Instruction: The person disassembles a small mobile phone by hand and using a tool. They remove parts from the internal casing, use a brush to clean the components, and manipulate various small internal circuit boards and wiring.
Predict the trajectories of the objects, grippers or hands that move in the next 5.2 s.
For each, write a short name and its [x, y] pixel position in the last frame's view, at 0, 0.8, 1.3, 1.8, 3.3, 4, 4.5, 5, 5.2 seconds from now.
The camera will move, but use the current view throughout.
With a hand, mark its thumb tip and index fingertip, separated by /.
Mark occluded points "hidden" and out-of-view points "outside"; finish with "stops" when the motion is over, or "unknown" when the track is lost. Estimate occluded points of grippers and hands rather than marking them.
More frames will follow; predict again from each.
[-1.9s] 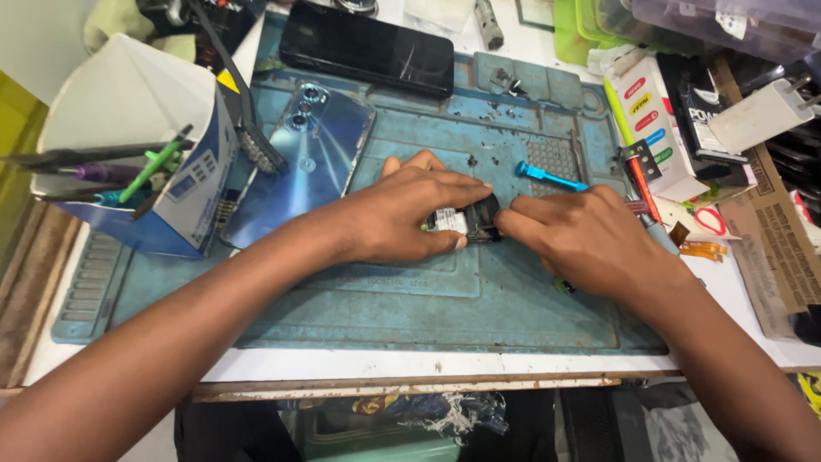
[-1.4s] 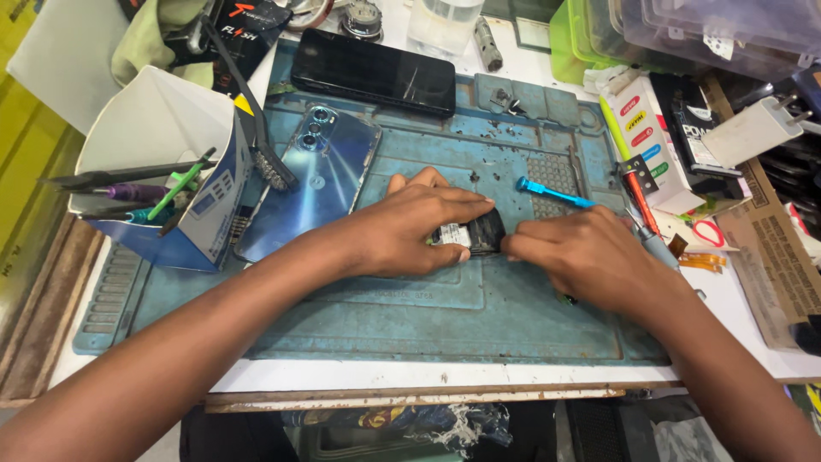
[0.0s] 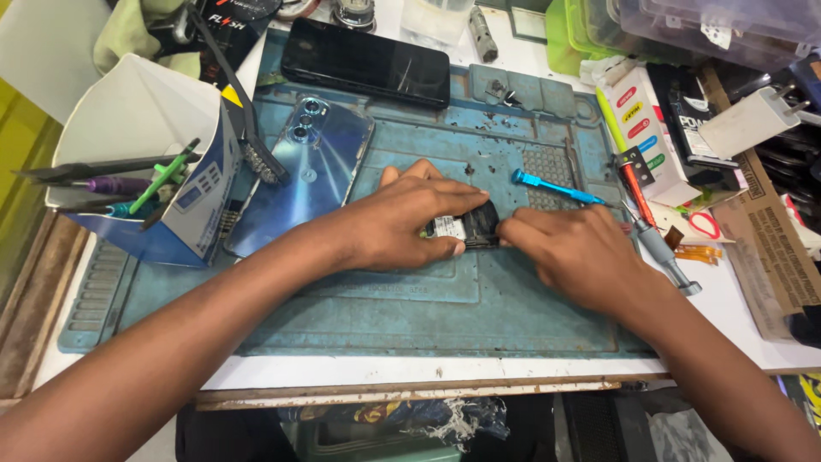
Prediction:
small black mobile phone: [459, 227] [462, 226] [443, 213] [453, 238] [453, 230] [454, 230] [453, 228] [449, 216] [448, 213]
red-handled screwdriver: [621, 227] [590, 193] [570, 171] hidden [617, 221] hidden hidden [575, 170] [574, 164]
left hand: [460, 254]/[484, 197] [465, 255]/[485, 214] [475, 262]/[471, 259] [491, 221]/[476, 107] [460, 259]/[479, 203] [460, 261]/[476, 208] [461, 262]/[477, 203] [450, 265]/[462, 254] [447, 267]/[463, 249]
right hand: [537, 253]/[517, 237] [563, 213]/[547, 202] [573, 173]/[570, 173] [542, 227]/[525, 217] [510, 261]/[511, 249] [530, 244]/[519, 239] [517, 268]/[507, 261] [580, 174]/[582, 175] [576, 170]/[582, 174]

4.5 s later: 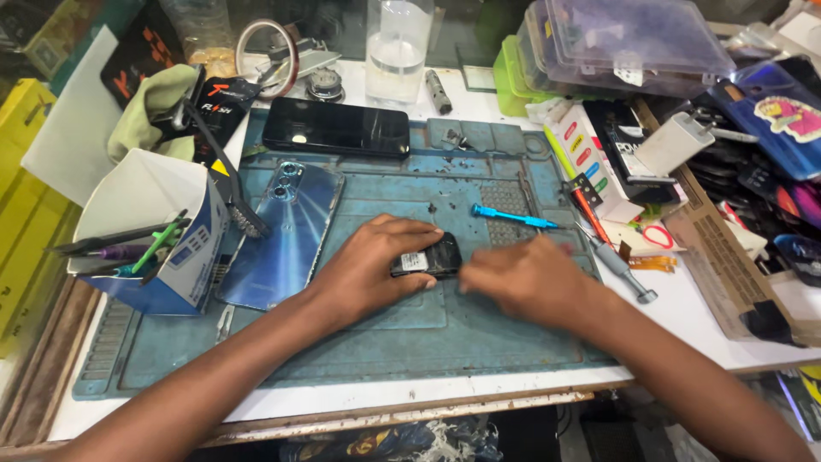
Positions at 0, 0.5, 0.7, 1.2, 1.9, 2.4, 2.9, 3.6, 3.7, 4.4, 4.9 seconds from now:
red-handled screwdriver: hidden [514, 199] [513, 194] [534, 221] [562, 257] [565, 252] [566, 248] [567, 242] [564, 243] [566, 239] [540, 229]
left hand: [430, 288]/[439, 235] [421, 291]/[432, 281] [419, 294]/[431, 276] [443, 273]/[437, 209] [432, 288]/[444, 237] [432, 285]/[444, 235] [431, 283]/[442, 235] [432, 284]/[442, 233] [433, 283]/[443, 233] [431, 283]/[442, 231] [404, 283]/[412, 214]
right hand: [483, 289]/[472, 284] [518, 202]/[521, 203] [515, 199]/[522, 202] [484, 247]/[484, 237] [480, 277]/[471, 267] [487, 273]/[473, 260] [490, 268]/[472, 258] [493, 268]/[479, 257] [486, 270]/[472, 258] [486, 272]/[475, 261] [521, 201]/[505, 186]

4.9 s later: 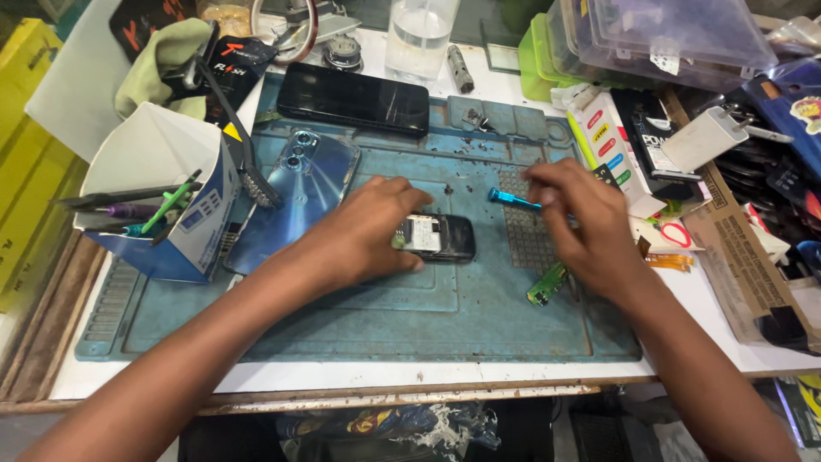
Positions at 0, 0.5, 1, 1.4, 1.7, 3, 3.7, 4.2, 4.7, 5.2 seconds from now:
small black mobile phone: [428, 237] [420, 213] [419, 210] [418, 214] [424, 221] [431, 236] [424, 225] [427, 222] [427, 222] [434, 230]
red-handled screwdriver: [560, 221] [533, 209] [508, 198] [500, 201] [491, 211] [485, 226] [497, 206] [527, 242] [527, 242] [538, 253]
left hand: [416, 268]/[428, 197] [404, 242]/[425, 185] [406, 243]/[423, 184] [430, 263]/[445, 152] [454, 259]/[448, 198] [424, 252]/[446, 220] [449, 233]/[432, 124] [270, 443]/[219, 414] [272, 418]/[236, 365] [422, 256]/[413, 218]
right hand: [545, 190]/[530, 174] [500, 237]/[498, 225] [515, 210]/[506, 196] [508, 213]/[501, 200] [497, 221]/[504, 213] [489, 233]/[517, 239] [516, 224]/[517, 206] [495, 419]/[495, 401] [551, 389]/[554, 374] [540, 268]/[556, 257]

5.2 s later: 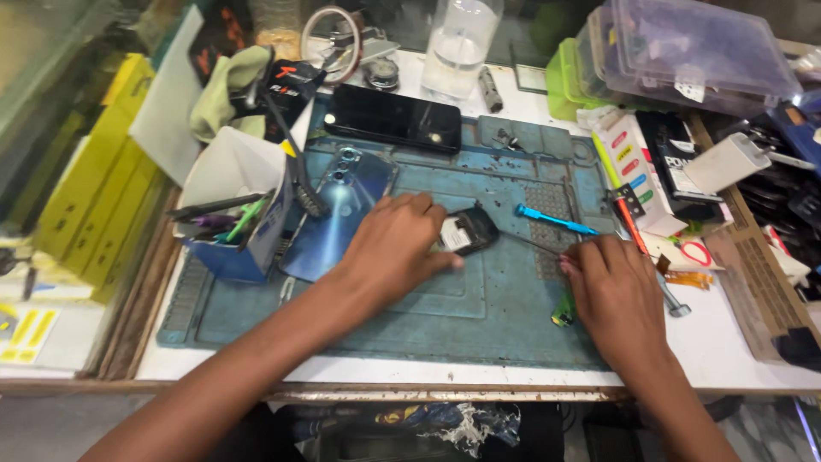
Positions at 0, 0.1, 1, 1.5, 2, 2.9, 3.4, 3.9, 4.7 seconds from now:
small black mobile phone: [459, 234] [457, 252] [460, 252] [459, 255] [461, 263] stops
red-handled screwdriver: [558, 255] [571, 254] [527, 263] [540, 260] [539, 254] [517, 270] [504, 275] [503, 276] [498, 273]
left hand: [448, 257]/[440, 222] [451, 266]/[430, 242] [456, 260]/[434, 246] [454, 236]/[452, 213] [456, 226]/[476, 211] [465, 295]/[437, 250] [468, 296]/[439, 248] [470, 294]/[452, 250] [469, 294]/[451, 242]
right hand: [560, 270]/[575, 260] [564, 267]/[577, 259] [534, 277]/[525, 261] [552, 271]/[543, 260] [556, 275]/[548, 254] [529, 295]/[522, 272] [517, 305]/[509, 276] [515, 307]/[506, 277] [516, 301]/[505, 271]

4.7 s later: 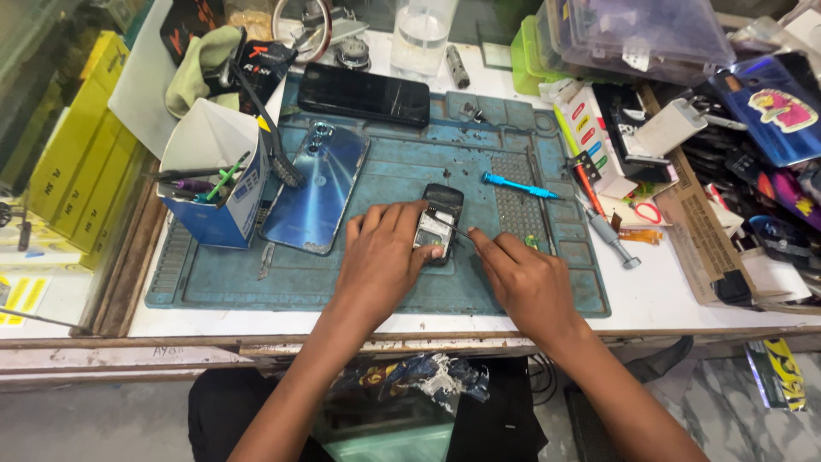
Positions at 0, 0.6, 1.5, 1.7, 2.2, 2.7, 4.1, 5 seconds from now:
small black mobile phone: [436, 223] [438, 222] [433, 222] [437, 233] [441, 233] [451, 238] [462, 220] [444, 203]
red-handled screwdriver: [470, 236] [482, 226] [482, 226] [499, 210] [506, 238] [509, 270] [520, 257] [536, 258]
left hand: [441, 251]/[424, 206] [436, 248]/[432, 210] [431, 254]/[418, 222] [435, 271]/[423, 232] [415, 262]/[431, 182] [442, 278]/[449, 218] [473, 258]/[448, 196] [460, 234]/[421, 189]
right hand: [483, 257]/[472, 229] [486, 234]/[483, 227] [487, 236]/[484, 229] [506, 225]/[499, 219] [512, 243]/[507, 230] [515, 285]/[508, 264] [519, 258]/[521, 236] [538, 266]/[540, 249]

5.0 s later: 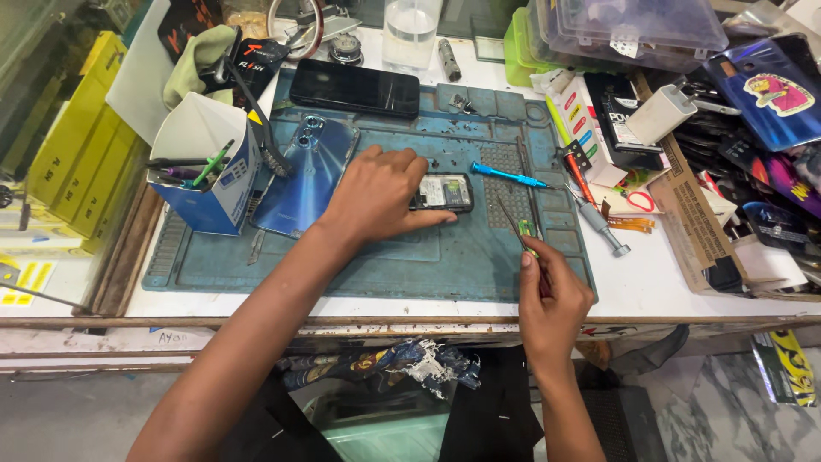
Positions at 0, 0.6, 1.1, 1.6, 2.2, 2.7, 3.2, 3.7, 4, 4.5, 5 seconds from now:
small black mobile phone: [435, 193] [462, 194] [459, 200] [459, 199] [453, 172] [476, 171] [449, 187] [387, 226] [379, 236] [372, 229] [387, 226]
red-handled screwdriver: [525, 246] [525, 253] [500, 231] [508, 207] [496, 205] [500, 201] [503, 196] [528, 196] [540, 197] stops
black cleaning brush: [263, 119] [263, 119] [263, 119] [263, 119] [263, 119] [263, 119] [263, 119] [263, 119] [263, 119] [262, 118] [419, 222]
black phone back cover: hidden hidden [468, 203] [469, 200] [460, 176] [477, 170] [468, 197] [447, 211] stops
left hand: [451, 222]/[413, 179] [475, 224]/[440, 189] [453, 185]/[448, 212] [453, 182]/[451, 207] [461, 183]/[448, 178] [408, 136]/[398, 103] [435, 239]/[438, 178] [382, 258]/[366, 192] [384, 258]/[366, 202] [387, 252]/[366, 203] [395, 150]/[397, 135]
right hand: [526, 254]/[529, 237] [493, 257]/[515, 239] [443, 254]/[486, 207] [447, 242]/[498, 195] [470, 212]/[496, 175] [481, 205]/[505, 164] [485, 222]/[484, 178] [441, 185]/[458, 146] [238, 180]/[232, 128] [282, 173]/[296, 152] [413, 157]/[400, 135]

